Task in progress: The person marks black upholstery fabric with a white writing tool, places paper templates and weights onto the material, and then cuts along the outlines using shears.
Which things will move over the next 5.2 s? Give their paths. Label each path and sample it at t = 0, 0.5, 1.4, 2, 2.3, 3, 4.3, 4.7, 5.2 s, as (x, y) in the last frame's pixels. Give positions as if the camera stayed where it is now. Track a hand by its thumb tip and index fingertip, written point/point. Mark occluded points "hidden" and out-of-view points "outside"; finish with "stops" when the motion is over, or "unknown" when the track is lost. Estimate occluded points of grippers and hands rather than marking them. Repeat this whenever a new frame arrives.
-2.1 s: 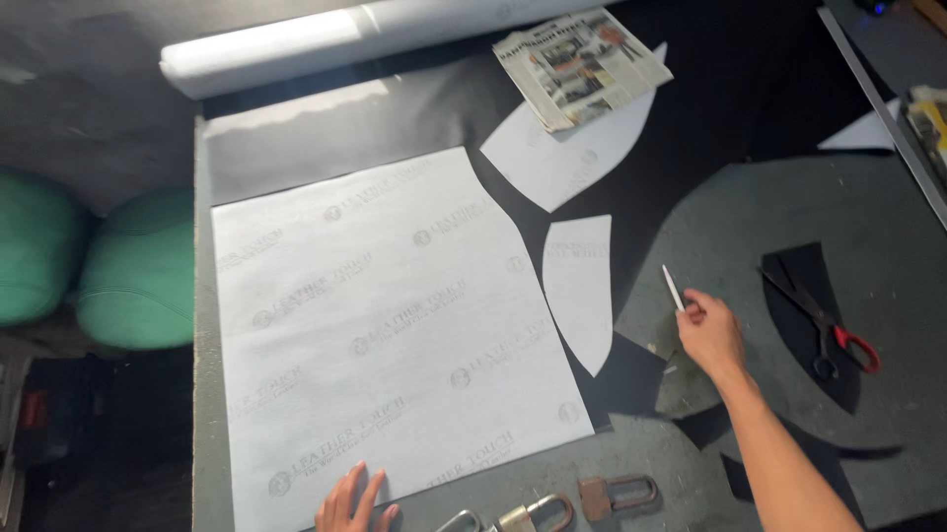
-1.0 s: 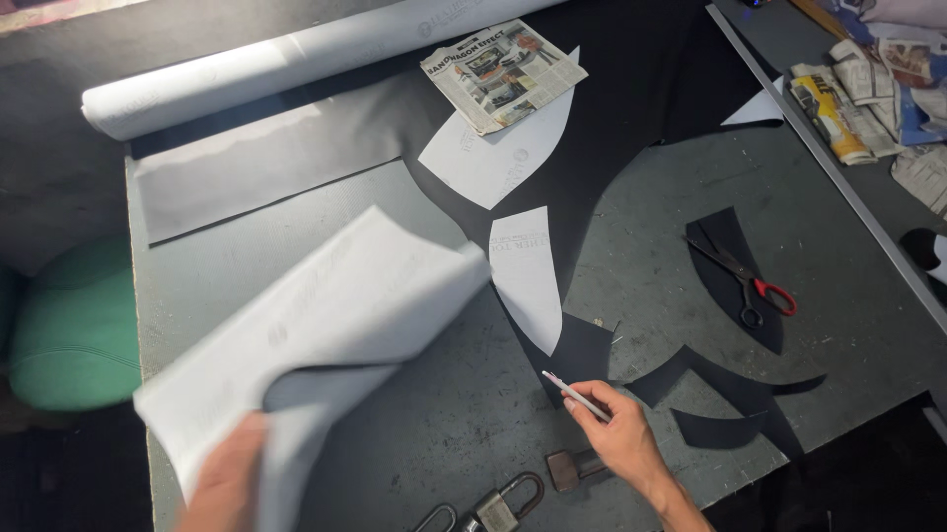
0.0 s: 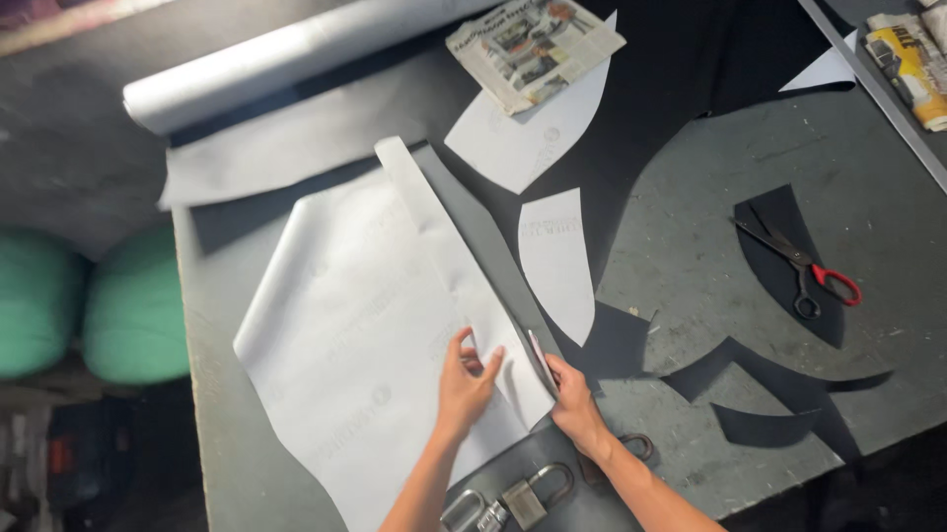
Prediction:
white marking pencil: (542, 359) (585, 351) (589, 305) (459, 317) (458, 330) (484, 306) (591, 276) (477, 354) (325, 431)
large cut black fabric panel with white backing: (388, 340) (403, 338) (280, 403) (303, 391) (305, 383) (304, 395) (289, 391) (236, 444) (227, 458)
left hand: (500, 355)/(471, 333) (537, 359)/(529, 365) (226, 474)/(211, 479) (392, 412)/(347, 408) (392, 414)/(352, 409) (390, 413)/(353, 411) (324, 446)/(314, 431) outside/(220, 506) (329, 493)/(268, 494)
right hand: (530, 378)/(525, 358) (566, 363)/(563, 351) (595, 304)/(578, 281) (437, 310)/(440, 316) (444, 329)/(437, 321) (471, 306)/(470, 306) (578, 275)/(577, 279) (461, 356)/(447, 348) (311, 444)/(300, 440)

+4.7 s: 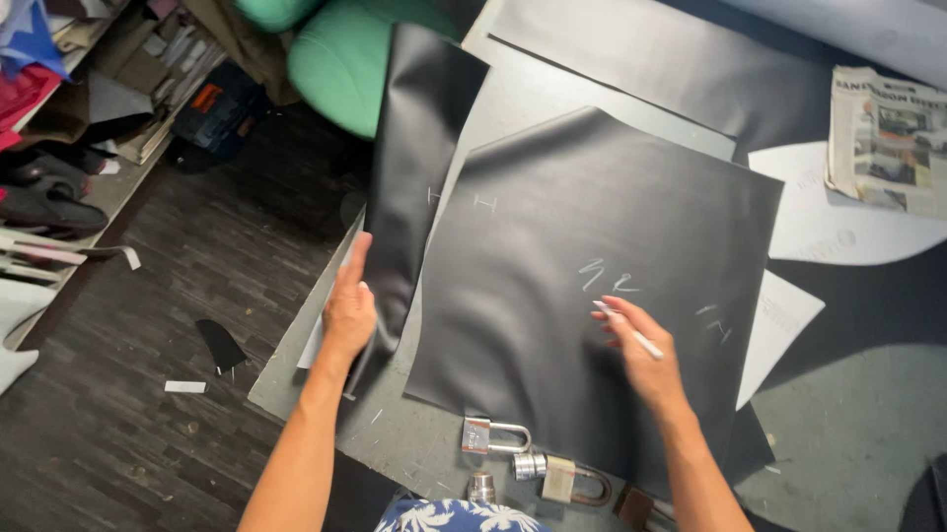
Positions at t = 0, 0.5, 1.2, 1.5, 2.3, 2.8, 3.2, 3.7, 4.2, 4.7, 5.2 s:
white marking pencil: (629, 330) (466, 262) (495, 231) (590, 271) (714, 351) (780, 392) (770, 410) (752, 408) (525, 322) (616, 412) (654, 460)
large cut black fabric panel with white backing: (407, 207) (383, 207) (389, 200) (377, 191) (774, 225) (600, 288) (610, 278) (626, 274) (499, 159) (438, 158) (435, 136)
large cut black fabric panel with white backing: (592, 296) (592, 296) (592, 296) (592, 296) (592, 296) (592, 296) (592, 296) (618, 273) (541, 221) (494, 204) (454, 188)
rusty brown padlock: (644, 510) (644, 510) (644, 510) (644, 510) (644, 510) (644, 510) (644, 510) (644, 510) (644, 510) (644, 510) (617, 441)
left hand: (361, 288)/(364, 237) (427, 306)/(391, 262) (414, 292)/(383, 257) (320, 205)/(334, 200) outside (432, 292)/(423, 277) (434, 287)/(417, 260) (467, 256)/(454, 224) (444, 234)/(449, 237) (408, 211)/(394, 208) (446, 338)/(443, 295)
right hand: (618, 318)/(606, 301) (449, 261)/(442, 250) (478, 231)/(477, 222) (566, 250)/(557, 239) (900, 359)/(883, 341) (749, 373)/(774, 362) (731, 389)/(768, 382) (716, 381)/(739, 377) (495, 340)/(495, 293) (581, 405)/(588, 375) (613, 447)/(636, 420)

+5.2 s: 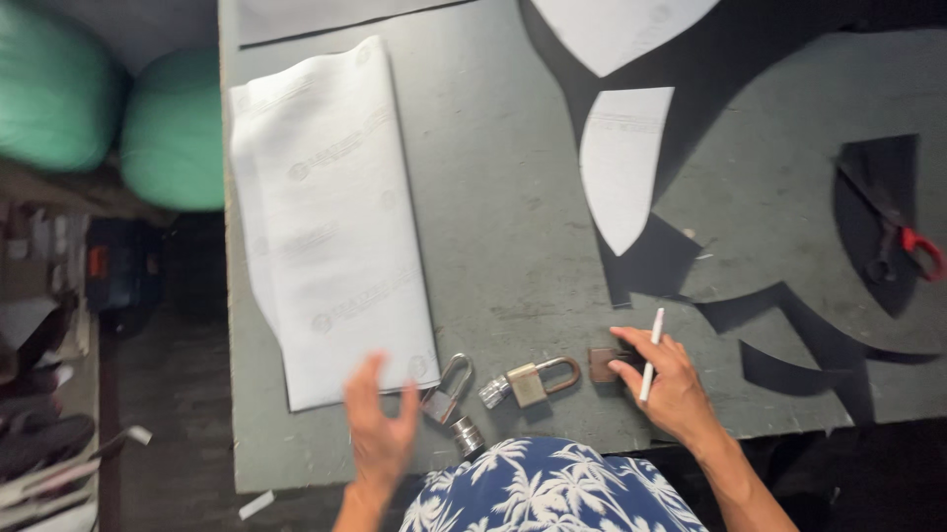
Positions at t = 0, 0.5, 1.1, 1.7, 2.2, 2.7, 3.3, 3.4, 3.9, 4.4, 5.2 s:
white marking pencil: (651, 355) (648, 366) (683, 378) (942, 285) outside outside outside outside outside outside outside
rusty brown padlock: (610, 364) (632, 370) (690, 389) outside outside outside outside stops
brass padlock: (539, 381) (539, 381) (579, 368) (662, 334) (657, 345) (647, 347) (649, 351) (653, 358) (641, 351) (644, 350) (671, 349)
silver padlock: (447, 393) (488, 381) (567, 374) (711, 343) (691, 362) hidden hidden hidden hidden hidden hidden
chrome socket: (494, 392) (494, 392) (538, 388) (618, 368) (618, 375) (612, 377) (618, 382) (623, 387) (620, 381) (625, 379) (651, 381)
chrome socket: (468, 436) (496, 445) hidden hidden hidden hidden hidden hidden hidden hidden hidden
left hand: (412, 386)/(379, 356) (526, 436)/(493, 383) (576, 397)/(553, 362) (663, 360)/(631, 333) (661, 366)/(620, 350) (642, 360)/(607, 351) (637, 361)/(606, 359) (637, 358)/(609, 362) (622, 349)/(599, 374) (621, 352)/(599, 374) (633, 350)/(614, 376)
right hand: (612, 368)/(615, 330) (621, 392)/(615, 345) (659, 408)/(656, 364) (883, 310)/(901, 266) outside outside outside outside outside outside outside

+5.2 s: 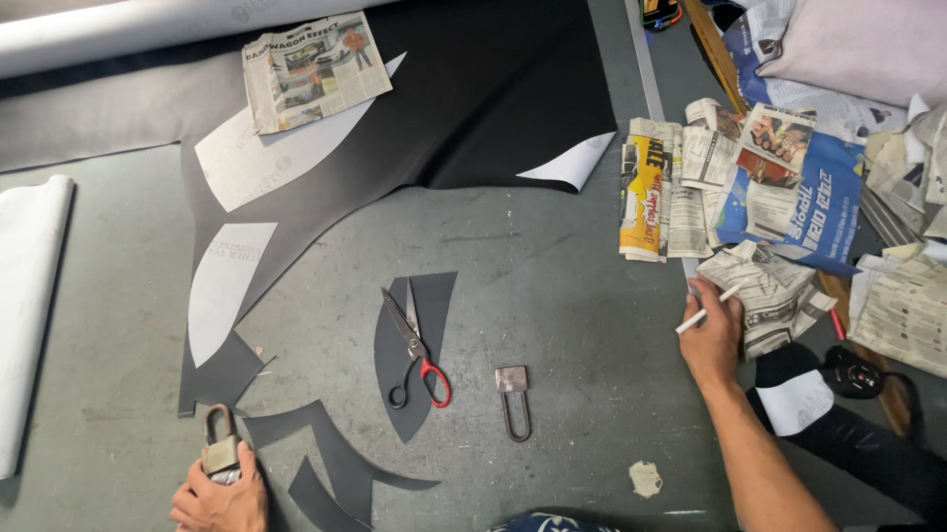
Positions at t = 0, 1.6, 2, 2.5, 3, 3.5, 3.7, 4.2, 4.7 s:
white marking pencil: (709, 307) (675, 381) (721, 415) (769, 407) (685, 252) (750, 216) hidden hidden hidden
rusty brown padlock: (512, 398) hidden (729, 399) hidden hidden hidden (705, 413) stops
brass padlock: (220, 445) hidden (599, 386) (641, 354) (597, 359) stops
silver padlock: hidden hidden hidden (573, 407) (542, 393) stops
chrome socket: (225, 476) hidden hidden hidden (586, 402) stops
long metal ruler: (690, 269) (617, 242) stops
folded yellow printed newspaper: (654, 192) (654, 192) (654, 192) (654, 192) (678, 176) (679, 164) (655, 166) stops
blue printed newspaper: (792, 188) (792, 188) (792, 188) (792, 188) (792, 188) (789, 221) (757, 186) stops
black-and-white newspaper cutout: (765, 296) (751, 313) stops
left hand: (247, 443)/(212, 467) (400, 440)/(372, 442) (608, 415)/(578, 394) (658, 381)/(628, 344) (547, 395)/(537, 371) (430, 428)/(410, 405) (301, 470)/(275, 448) (292, 510)/(290, 492) outside
right hand: (690, 301)/(693, 281) (667, 377)/(671, 349) (697, 413)/(702, 378) (734, 386)/(737, 356) (657, 261)/(656, 234) (701, 231)/(705, 215) (743, 218)/(748, 201) (757, 200)/(758, 183) (754, 194)/(748, 181)

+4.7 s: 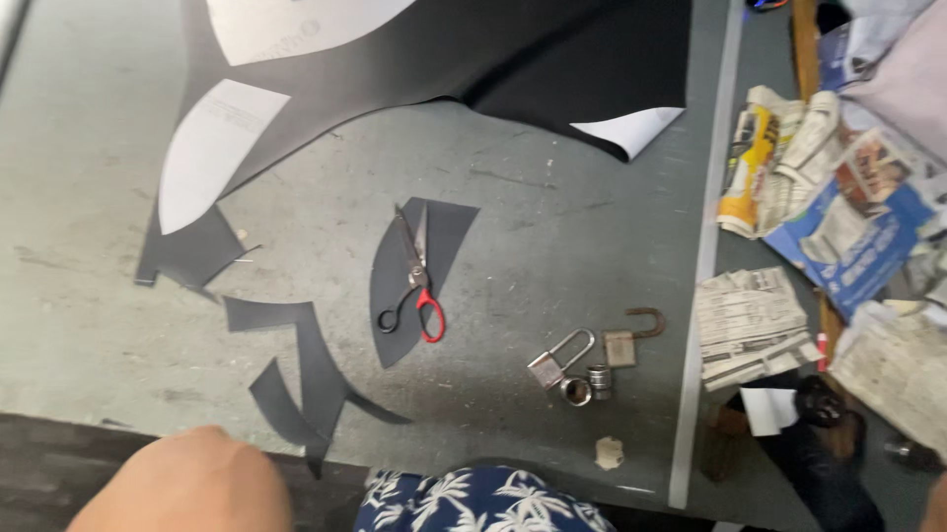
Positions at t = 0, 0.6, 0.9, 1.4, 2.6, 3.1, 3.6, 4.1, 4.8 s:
white marking pencil: hidden hidden (602, 269) (640, 299) stops
roll of black upholstery fabric with unrolled sheet: (444, 52) (444, 52) (444, 52) (434, 73) outside outside outside outside (357, 131)
branching black fabric scrap: (318, 366) (318, 366) (318, 366) (318, 366) hidden hidden hidden hidden (289, 328)
left hand: (234, 455)/(236, 451) (205, 464)/(208, 461) (135, 379)/(96, 350) (208, 292)/(197, 257) outside outside outside unknown
right hand: (857, 237)/(858, 222) (753, 234)/(742, 221) (572, 279)/(560, 268) (469, 256)/(476, 226) (548, 114)/(587, 105) (547, 137)/(585, 128) (549, 157)/(584, 141) (538, 172)/(575, 157) (195, 294)/(223, 244)

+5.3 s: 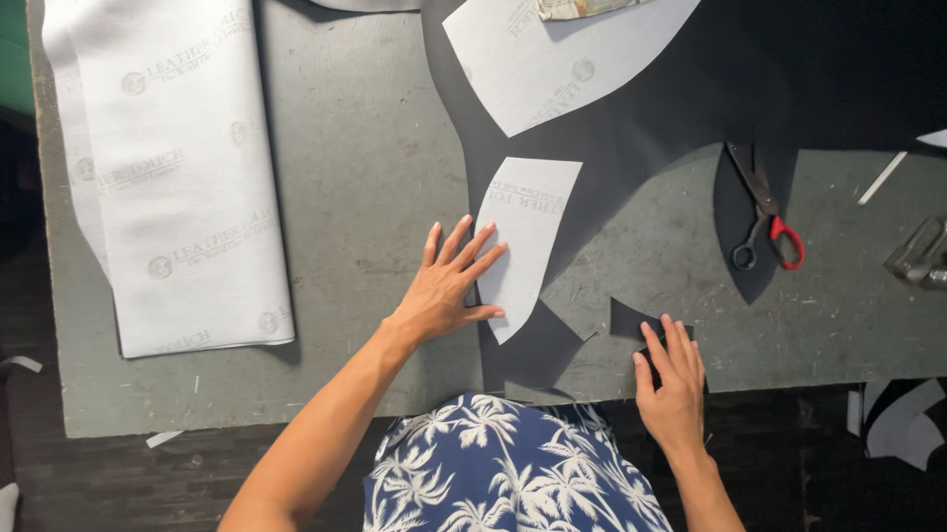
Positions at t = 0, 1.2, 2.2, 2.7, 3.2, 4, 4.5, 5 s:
silver padlock: (914, 251) hidden (829, 270) (826, 272) (826, 272) (810, 249) (505, 280) (497, 256)
chrome socket: hidden hidden hidden hidden (625, 192) (524, 166) stops
small white curved template: (522, 239) (521, 234) (517, 227) (516, 224) (512, 232) (504, 217) stops
left hand: (501, 320)/(504, 245) (499, 311)/(463, 230) (498, 328)/(464, 242) (494, 325)/(475, 247) (493, 330)/(474, 250) (484, 333)/(482, 301) (479, 340)/(484, 311) (475, 344)/(483, 313)

